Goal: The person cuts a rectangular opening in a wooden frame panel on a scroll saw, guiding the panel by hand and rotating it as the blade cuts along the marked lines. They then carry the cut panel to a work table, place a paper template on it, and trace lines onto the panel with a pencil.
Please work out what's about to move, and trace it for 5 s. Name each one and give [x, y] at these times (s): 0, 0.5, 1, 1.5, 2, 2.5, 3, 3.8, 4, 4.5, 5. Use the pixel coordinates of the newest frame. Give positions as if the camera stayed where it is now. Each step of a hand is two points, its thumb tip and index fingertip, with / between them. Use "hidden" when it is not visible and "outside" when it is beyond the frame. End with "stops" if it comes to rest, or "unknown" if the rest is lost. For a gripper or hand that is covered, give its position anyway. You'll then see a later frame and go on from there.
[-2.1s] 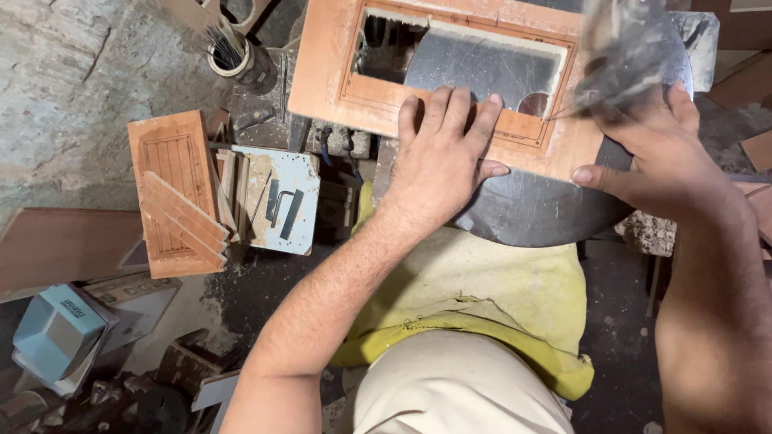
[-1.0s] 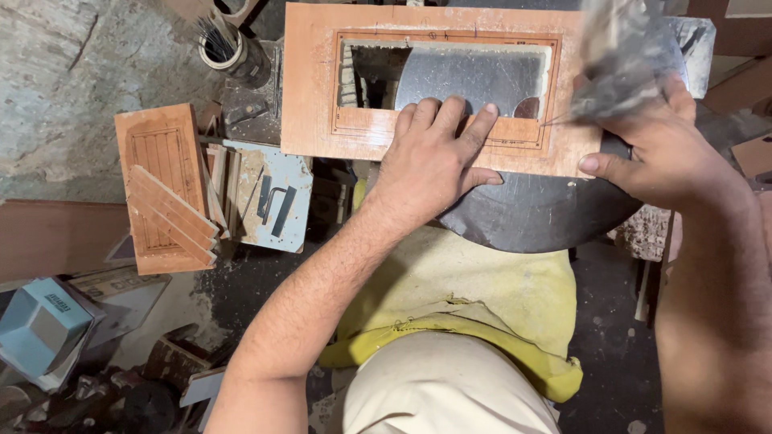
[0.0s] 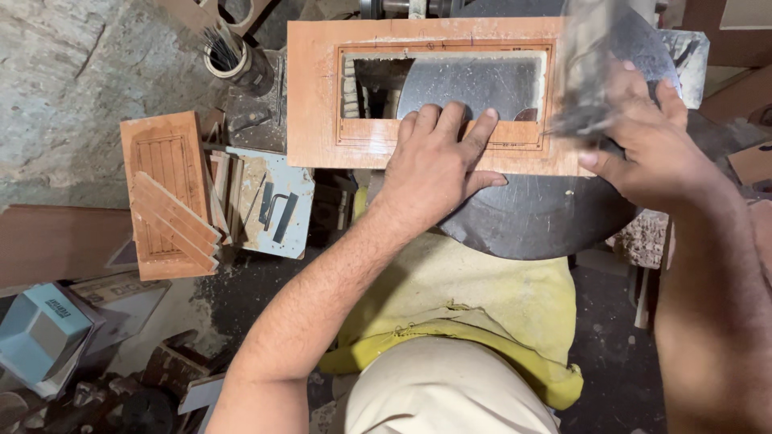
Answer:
wooden frame panel with rectangular opening: [444, 95] [441, 95] [440, 103] [431, 129] [436, 156] [457, 196] [476, 219] [487, 222] [487, 220] [488, 215] [487, 213]
left hand: [500, 185]/[490, 114] [502, 185]/[490, 113] [441, 101]/[431, 40] [336, 117]/[333, 89] [337, 183]/[333, 153] [369, 256]/[359, 204] [406, 293]/[387, 242] [420, 300]/[398, 250] [420, 300]/[398, 248] stops
right hand: [588, 162]/[582, 125] [557, 170]/[576, 122] [557, 166]/[572, 125] [566, 156]/[564, 126] [565, 147]/[565, 124] [570, 140]/[567, 100] [568, 139]/[561, 111] [571, 123]/[569, 76] [572, 122]/[567, 75] [568, 120]/[562, 116] [561, 124]/[567, 87]

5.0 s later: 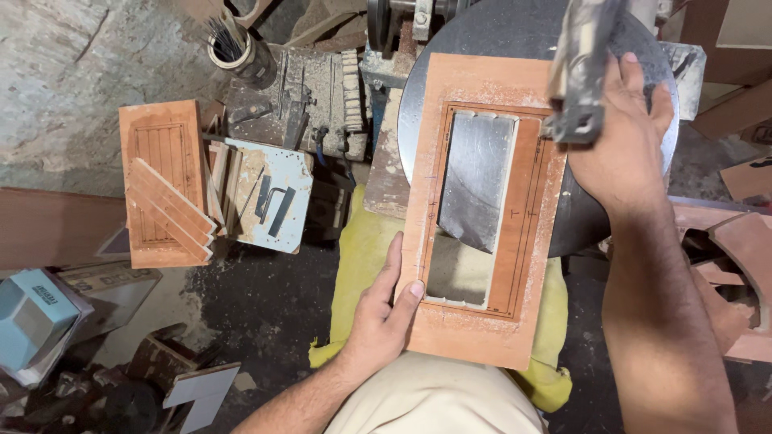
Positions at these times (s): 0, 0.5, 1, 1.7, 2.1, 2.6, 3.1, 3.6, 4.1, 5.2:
wooden frame panel with rectangular opening: [485, 209] [488, 206] [488, 201] [491, 193] [494, 188] [491, 181] [489, 174] [495, 166] [498, 160] [500, 145]
left hand: [417, 287]/[397, 235] [421, 284]/[400, 232] [424, 279]/[401, 227] [424, 272]/[402, 221] [427, 269]/[404, 218] [426, 260]/[404, 213] [428, 255]/[403, 206] [428, 247]/[404, 197] [430, 240]/[405, 192] [429, 229]/[406, 179]
right hand: [561, 124]/[568, 87] [570, 111]/[625, 55] [566, 111]/[580, 79] [562, 124]/[573, 90] [581, 73]/[606, 31] [560, 116]/[578, 64] [555, 98]/[600, 23] [564, 75]/[595, 37] [605, 53]/[602, 27] [627, 19]/[636, 7]

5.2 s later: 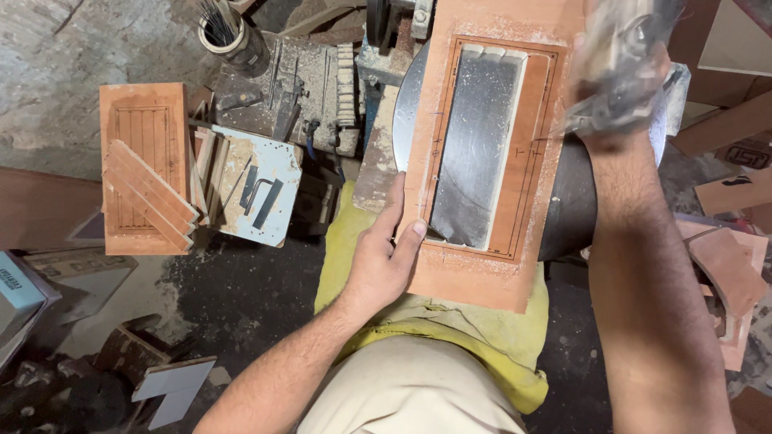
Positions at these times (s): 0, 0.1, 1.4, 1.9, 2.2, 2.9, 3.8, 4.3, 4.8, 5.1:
wooden frame panel with rectangular opening: [493, 147] [493, 147] [495, 130] [495, 124] [497, 121] [496, 119] [498, 111] [496, 103] [501, 95] [502, 93]
left hand: [420, 226]/[399, 175] [420, 225]/[399, 175] [423, 210]/[402, 160] [423, 202]/[400, 151] [423, 200]/[402, 149] [422, 200]/[399, 150] [425, 190]/[402, 140] [427, 184]/[404, 136] [428, 179]/[405, 132] [430, 175]/[407, 128]
right hand: [623, 31]/[631, 20] [618, 36]/[617, 20] [619, 32]/[612, 26] [603, 28]/[607, 18] [621, 20]/outside [605, 44]/[616, 25] [562, 147]/[559, 132] [567, 139]/[565, 102] [562, 139]/[556, 117] [562, 130]/[558, 119]

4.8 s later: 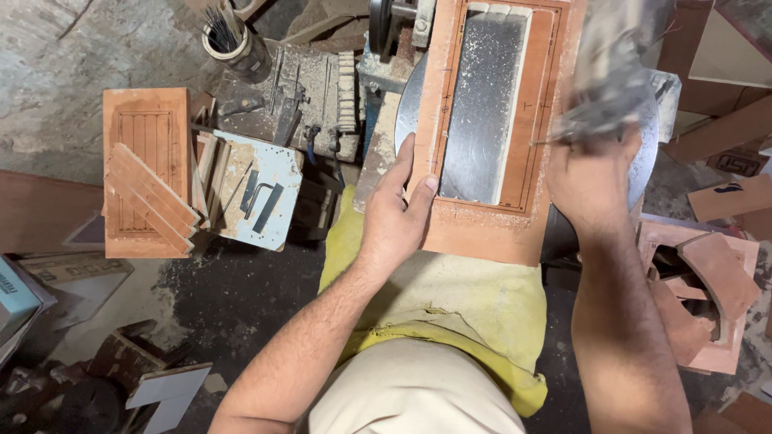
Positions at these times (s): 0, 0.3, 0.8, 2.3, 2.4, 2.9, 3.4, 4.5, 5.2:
wooden frame panel with rectangular opening: [502, 101] [503, 99] [500, 95] [497, 84] [498, 83] [500, 78] [501, 74] [504, 61] [499, 64]
left hand: [431, 181]/[408, 136] [433, 178]/[410, 132] [433, 174]/[409, 131] [435, 155]/[413, 113] [435, 154]/[413, 111] [437, 147]/[415, 105] [438, 139]/[415, 98] [440, 127]/[419, 79] [442, 134]/[444, 86]
right hand: [560, 144]/[554, 123] [560, 136]/[556, 125] [560, 133]/[562, 101] [604, 100]/[580, 100] [571, 107]/[567, 100] [578, 94]/[595, 68] [604, 80]/[633, 65] [621, 61]/[626, 69] [543, 157]/[544, 137]

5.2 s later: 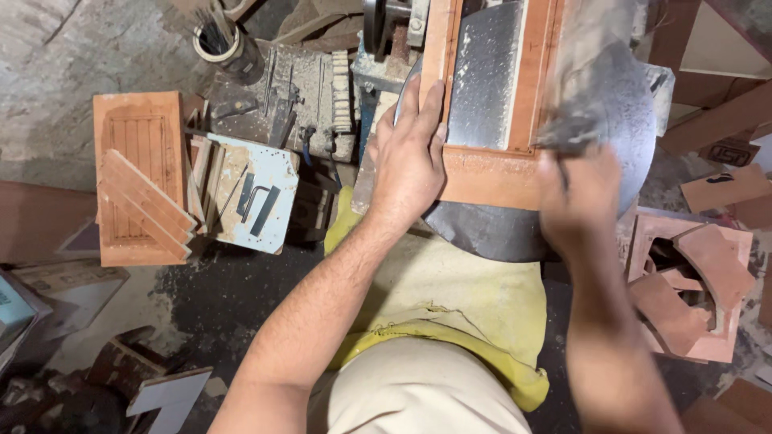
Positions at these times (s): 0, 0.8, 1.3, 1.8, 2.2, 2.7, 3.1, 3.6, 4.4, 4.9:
wooden frame panel with rectangular opening: [497, 63] [496, 57] [472, 61] [446, 82] [434, 110] [428, 149] [432, 161] [436, 166] stops
left hand: [440, 134]/[442, 86] [440, 137]/[440, 86] [496, 125]/[530, 76] [491, 136]/[545, 100] [498, 144]/[529, 97] [497, 158]/[515, 102] [499, 161]/[511, 104] [503, 163]/[510, 101] stops
right hand: [543, 155]/[543, 135] [538, 189]/[556, 148] [547, 182]/[556, 142] [566, 172]/[554, 149] [572, 156]/[558, 141] [585, 148]/[585, 140] [576, 152]/[591, 116] [580, 154]/[580, 130] [585, 141]/[597, 107] [576, 139]/[569, 128]

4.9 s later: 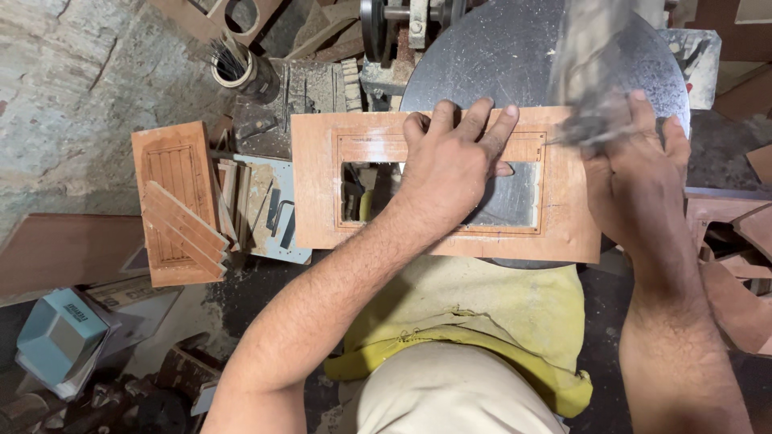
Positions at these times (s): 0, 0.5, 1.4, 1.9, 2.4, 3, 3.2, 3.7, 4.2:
wooden frame panel with rectangular opening: [443, 182] [440, 182] [433, 170] [433, 170] [435, 170] [435, 184] [436, 186] [426, 165] [423, 163]
left hand: [510, 175]/[508, 112] [507, 171]/[508, 111] [502, 169]/[507, 104] [503, 169]/[505, 102] [503, 167]/[507, 100] [500, 179]/[505, 114] [499, 179]/[504, 115] [498, 168]/[511, 104] [497, 166]/[511, 105]
right hand: [588, 141]/[579, 129] [581, 159]/[581, 123] [581, 156]/[585, 123] [582, 150]/[601, 99] [584, 148]/[571, 127] [580, 159]/[573, 133] [580, 158]/[573, 136] [573, 157]/[574, 128] [575, 158]/[581, 126]

